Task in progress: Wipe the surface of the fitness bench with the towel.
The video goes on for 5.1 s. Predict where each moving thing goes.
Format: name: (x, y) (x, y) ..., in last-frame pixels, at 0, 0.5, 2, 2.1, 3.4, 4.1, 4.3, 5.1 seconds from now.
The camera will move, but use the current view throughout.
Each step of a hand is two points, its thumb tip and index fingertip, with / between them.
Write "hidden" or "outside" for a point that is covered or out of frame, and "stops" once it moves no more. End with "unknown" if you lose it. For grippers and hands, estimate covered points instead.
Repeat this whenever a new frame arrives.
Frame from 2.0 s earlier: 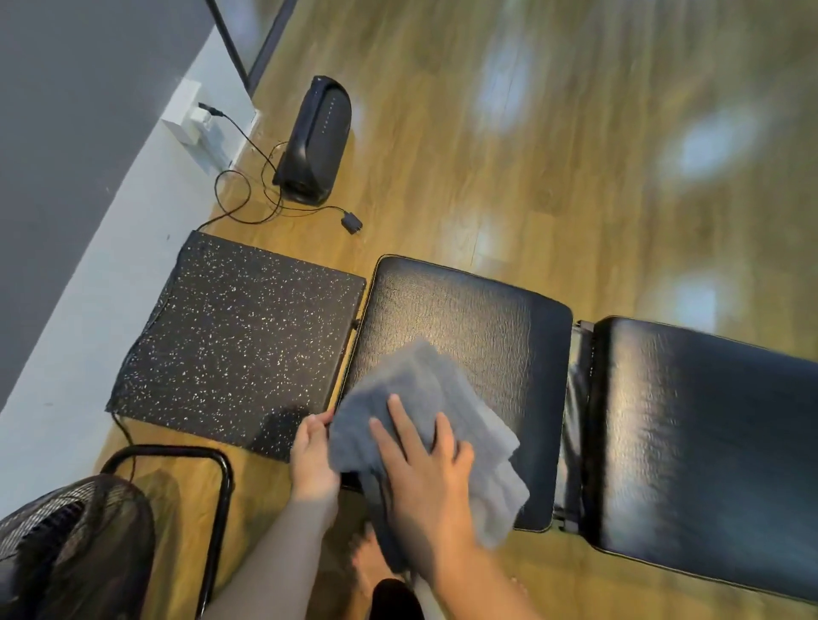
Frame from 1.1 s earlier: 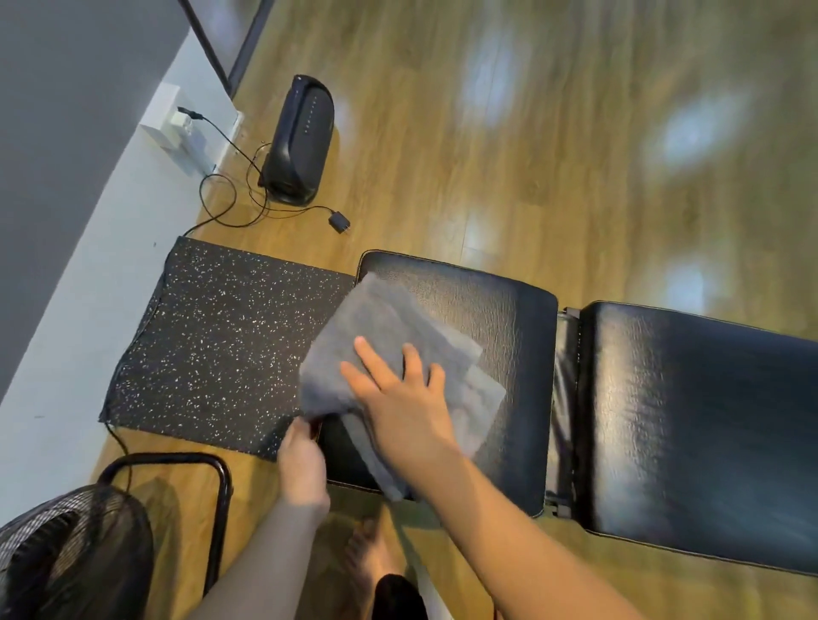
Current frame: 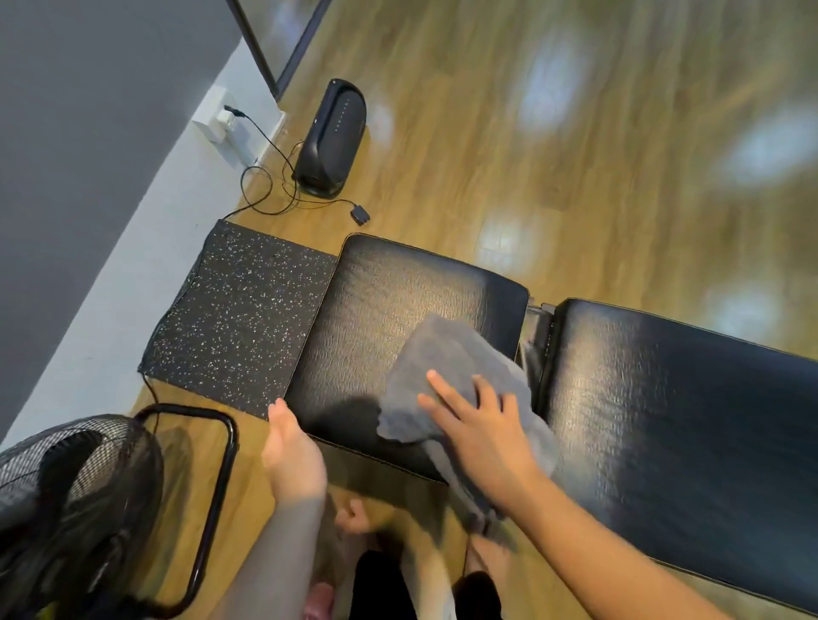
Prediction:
gray towel: (465, 409) (388, 372) (634, 513) (691, 517) (672, 440) (731, 402) (692, 482) (729, 510)
left hand: (287, 405)/(287, 410) (282, 410)/(294, 414) (480, 470)/(462, 400) (481, 466)/(463, 397) (625, 510)/(569, 435) stops
right hand: (454, 429)/(431, 404) (362, 393)/(349, 375) (614, 568)/(584, 518) (682, 540)/(638, 494) (639, 466)/(628, 420) (686, 389)/(683, 352) (658, 510)/(641, 466) (689, 535)/(678, 486)

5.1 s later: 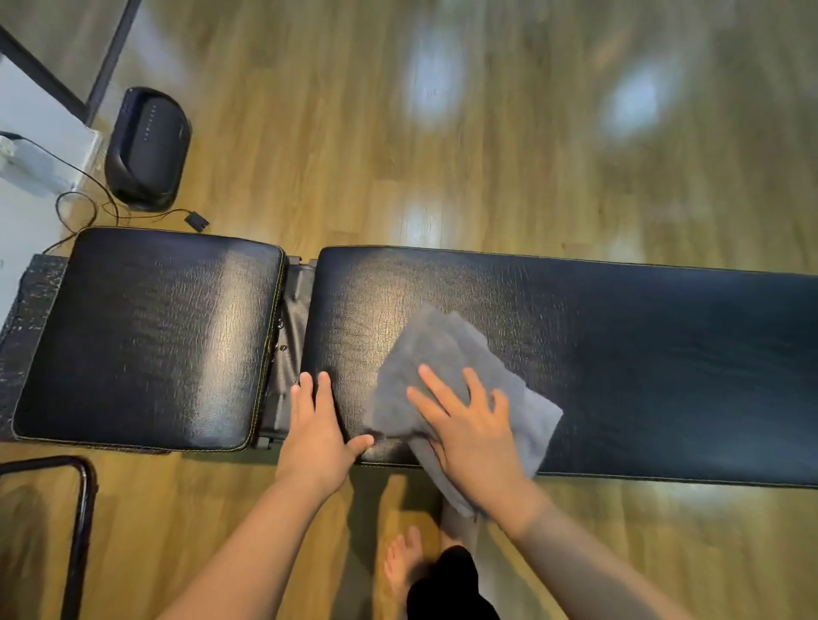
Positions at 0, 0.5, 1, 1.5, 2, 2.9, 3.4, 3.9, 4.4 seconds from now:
gray towel: (461, 403) (540, 325) (584, 420) (540, 337) (611, 377) (653, 375) (598, 417) (660, 319) (694, 439)
left hand: (370, 431)/(315, 369) (443, 444)/(397, 366) (443, 440)/(390, 361) (444, 443)/(387, 363) (445, 443)/(388, 362) (530, 460)/(483, 370) (532, 462)/(484, 370) (534, 460)/(482, 369) (492, 416)/(446, 436)
right hand: (435, 435)/(415, 393) (506, 310)/(506, 284) (566, 454)/(541, 409) (503, 339)/(501, 303) (581, 387)/(569, 354) (624, 384)/(608, 351) (576, 450)/(549, 410) (625, 308)/(618, 282) (671, 472)/(641, 433)

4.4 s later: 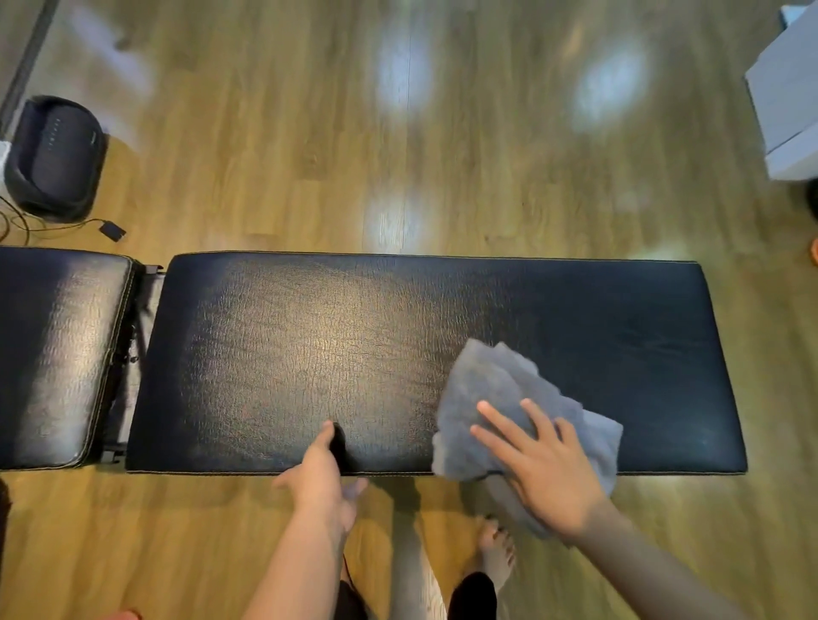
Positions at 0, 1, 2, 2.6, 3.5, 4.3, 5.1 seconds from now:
gray towel: (525, 432) (583, 363) (572, 330) (628, 399) (660, 374) (710, 375) (700, 387)
left hand: (327, 419)/(308, 440) (349, 433)/(283, 482) (333, 440)/(296, 452) (425, 414)/(408, 443) (473, 429)/(400, 473) (553, 461)/(483, 413) (549, 461)/(477, 416)
right hand: (503, 466)/(478, 428) (552, 366)/(542, 333) (539, 317)/(534, 291) (603, 423)/(584, 381) (628, 388)/(617, 351) (686, 384)/(671, 354) (691, 408)/(663, 377)

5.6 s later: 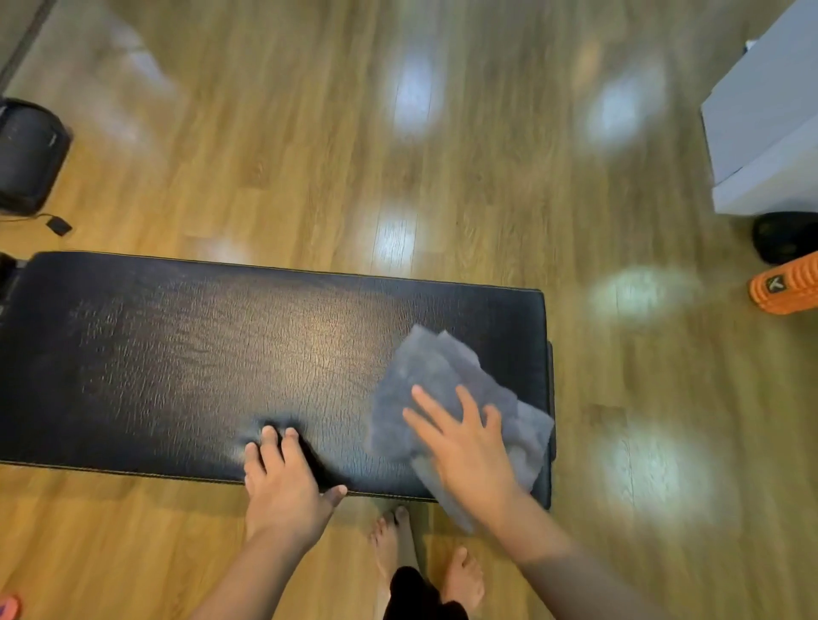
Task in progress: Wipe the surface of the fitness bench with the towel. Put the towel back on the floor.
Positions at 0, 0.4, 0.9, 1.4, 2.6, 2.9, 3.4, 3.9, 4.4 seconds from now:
gray towel: (458, 419) (530, 396) (467, 429) (531, 339) (614, 544) outside (548, 564) (491, 527) (486, 523)
left hand: (346, 479)/(283, 428) (344, 478)/(280, 429) (350, 476)/(299, 428) (496, 487)/(458, 453) (649, 578)/(639, 566) outside (544, 579)/(539, 574) (445, 545)/(432, 544) (495, 530)/(463, 531)
right hand: (447, 443)/(416, 417) (518, 415)/(495, 382) (461, 461)/(425, 445) (519, 348)/(489, 329) (626, 493)/(565, 508) (668, 573)/(650, 587) (543, 533)/(533, 537) (446, 499)/(450, 500) (493, 524)/(464, 511)

